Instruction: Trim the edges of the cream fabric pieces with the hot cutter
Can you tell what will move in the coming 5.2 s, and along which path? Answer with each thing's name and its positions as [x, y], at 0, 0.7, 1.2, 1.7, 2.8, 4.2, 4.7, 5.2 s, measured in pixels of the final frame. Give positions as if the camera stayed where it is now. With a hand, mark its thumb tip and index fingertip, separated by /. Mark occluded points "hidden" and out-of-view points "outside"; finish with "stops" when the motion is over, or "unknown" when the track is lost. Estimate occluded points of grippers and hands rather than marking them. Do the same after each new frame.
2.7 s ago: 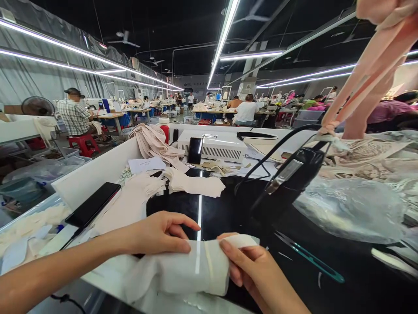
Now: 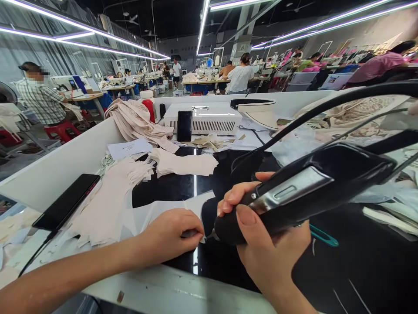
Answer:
black hot cutter: [300, 192] [291, 196] [289, 196] [289, 196] [277, 191] [264, 196] [267, 194] [270, 195]
left hand: [194, 233]/[200, 240] [200, 230]/[204, 234] [199, 232]/[205, 241] [193, 235]/[205, 242] [189, 240]/[201, 239] [192, 236]/[201, 231] [191, 235]/[201, 232] [187, 234]/[199, 235]
right hand: [230, 197]/[260, 179] [221, 202]/[252, 184] [221, 204]/[250, 188] [219, 205]/[248, 194] [220, 197]/[245, 192] [220, 194]/[238, 184] [220, 197]/[239, 185] [218, 197]/[242, 186]

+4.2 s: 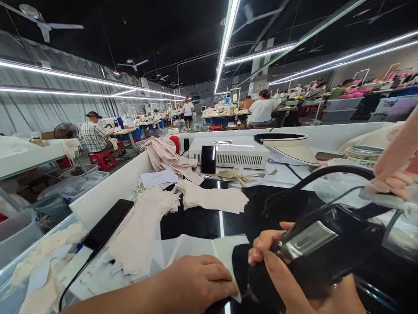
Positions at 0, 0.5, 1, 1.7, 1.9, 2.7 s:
black hot cutter: [313, 251] [317, 250] [318, 251] [317, 247] [322, 246] [307, 243]
left hand: [226, 293]/[237, 289] [225, 292]/[237, 290] [219, 289]/[235, 294] stops

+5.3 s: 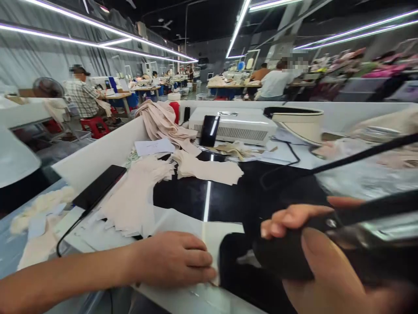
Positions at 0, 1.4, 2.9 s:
cream fabric piece: [189, 228] [181, 224] [183, 224]
black hot cutter: [353, 242] [367, 200] [362, 201]
left hand: [210, 275]/[214, 274] [229, 241]/[242, 249] [230, 242]/[246, 251]
right hand: [286, 210]/[319, 201] [286, 193]/[319, 190] [288, 193]/[322, 195]

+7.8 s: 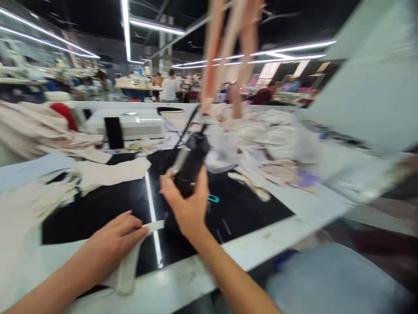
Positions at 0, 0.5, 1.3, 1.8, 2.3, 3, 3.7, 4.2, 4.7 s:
cream fabric piece: [124, 262] [114, 260] [118, 256] [120, 258] [123, 260] [116, 260] stops
black hot cutter: [187, 170] [191, 163] [194, 163] [175, 173] [184, 169] [183, 160] [186, 160] [183, 164] [184, 163]
left hand: [127, 231]/[147, 233] [137, 232]/[149, 228] [137, 233]/[150, 229] unknown
right hand: [158, 175]/[175, 171] [160, 172]/[177, 165] [161, 174]/[178, 164] [148, 180]/[168, 173] [155, 178]/[173, 171] [150, 174]/[169, 159] [156, 170]/[174, 160] [151, 173]/[171, 162] [155, 171]/[174, 161]

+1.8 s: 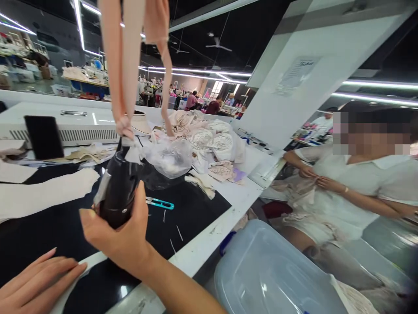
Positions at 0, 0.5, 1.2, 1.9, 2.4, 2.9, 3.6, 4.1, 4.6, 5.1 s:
black hot cutter: [119, 189] [128, 184] [123, 175] [126, 175] [120, 182] [122, 181] [122, 179] [113, 179] [126, 176] [124, 179]
right hand: [77, 206]/[110, 190] [86, 201]/[116, 187] [79, 196]/[109, 174] [85, 192]/[115, 175] [73, 199]/[111, 177] [81, 195]/[114, 176] [81, 196]/[114, 176] [67, 200]/[106, 177] [87, 196]/[114, 176] [84, 195]/[116, 180]

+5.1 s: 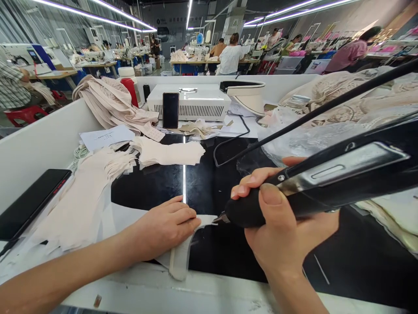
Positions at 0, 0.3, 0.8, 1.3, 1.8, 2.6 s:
cream fabric piece: [167, 243] [166, 243] [151, 215] [155, 218] [159, 220] [159, 220]
black hot cutter: [330, 174] [324, 174] [352, 205] [357, 234] [315, 225] [295, 177]
left hand: [191, 225]/[199, 223] [186, 224]/[201, 221] [173, 230]/[191, 229] [188, 240]/[193, 235] [208, 278]/[202, 239] [207, 276]/[201, 240]
right hand: [249, 175]/[282, 168] [244, 176]/[280, 165] [250, 194]/[294, 188] [254, 208]/[296, 206] [252, 201]/[288, 184] [226, 180]/[256, 164]

